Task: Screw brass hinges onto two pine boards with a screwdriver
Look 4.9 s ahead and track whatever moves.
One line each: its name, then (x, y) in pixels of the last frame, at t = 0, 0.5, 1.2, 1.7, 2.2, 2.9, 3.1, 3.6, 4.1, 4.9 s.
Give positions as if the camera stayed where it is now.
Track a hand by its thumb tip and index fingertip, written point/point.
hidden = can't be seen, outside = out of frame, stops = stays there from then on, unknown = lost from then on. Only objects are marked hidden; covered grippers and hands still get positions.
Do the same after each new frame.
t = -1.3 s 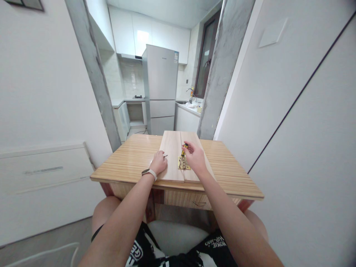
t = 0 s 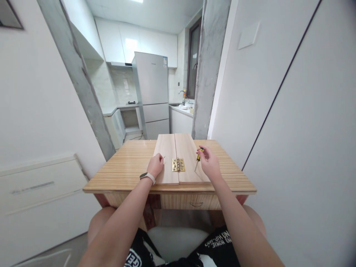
yellow and black screwdriver: (199, 157) (198, 158) (198, 158) (197, 158) (188, 153) (187, 153) (187, 153) (184, 153) stops
small metal screw: (164, 157) (184, 162) (184, 165) stops
left hand: (162, 159)/(163, 161) (182, 164)/(185, 163) (182, 167)/(186, 167) stops
right hand: (200, 151)/(199, 147) (199, 151)/(198, 147) (199, 152)/(198, 147) (196, 152)/(197, 147) (189, 147)/(190, 142) (188, 148)/(189, 142) (187, 148)/(187, 142) (183, 147)/(183, 139) (183, 146)/(181, 139) (183, 146)/(179, 141)

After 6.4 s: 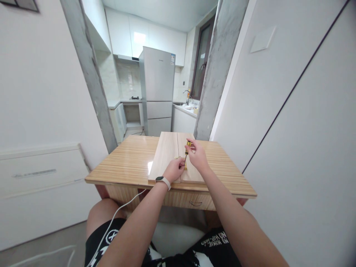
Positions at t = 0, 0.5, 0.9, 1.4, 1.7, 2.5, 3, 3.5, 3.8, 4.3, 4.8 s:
left hand: (184, 167)/(187, 165) (183, 167)/(187, 165) (183, 167)/(187, 164) (183, 167)/(186, 164) (183, 167)/(187, 164) (183, 167)/(186, 165) (183, 167)/(186, 165) (183, 168)/(187, 164) (183, 168)/(186, 166) (186, 159)/(183, 148) (189, 150)/(189, 141)
right hand: (186, 146)/(186, 139) (187, 146)/(185, 140) (187, 146)/(187, 139) (187, 146)/(184, 140) (186, 146)/(187, 140) (184, 147)/(186, 142) (189, 146)/(185, 142) (187, 148)/(186, 142) (186, 149)/(182, 141) (186, 149)/(185, 142) (193, 147)/(192, 143)

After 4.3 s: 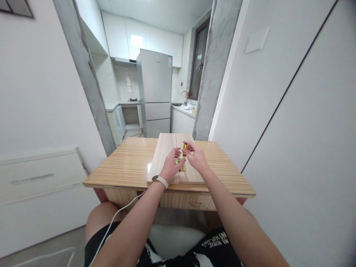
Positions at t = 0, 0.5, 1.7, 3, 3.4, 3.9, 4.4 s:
left hand: (184, 159)/(182, 149) (188, 151)/(188, 142) (185, 148)/(185, 144) (186, 148)/(186, 144) stops
right hand: (184, 149)/(183, 142) (191, 147)/(190, 143) (189, 162)/(188, 163) stops

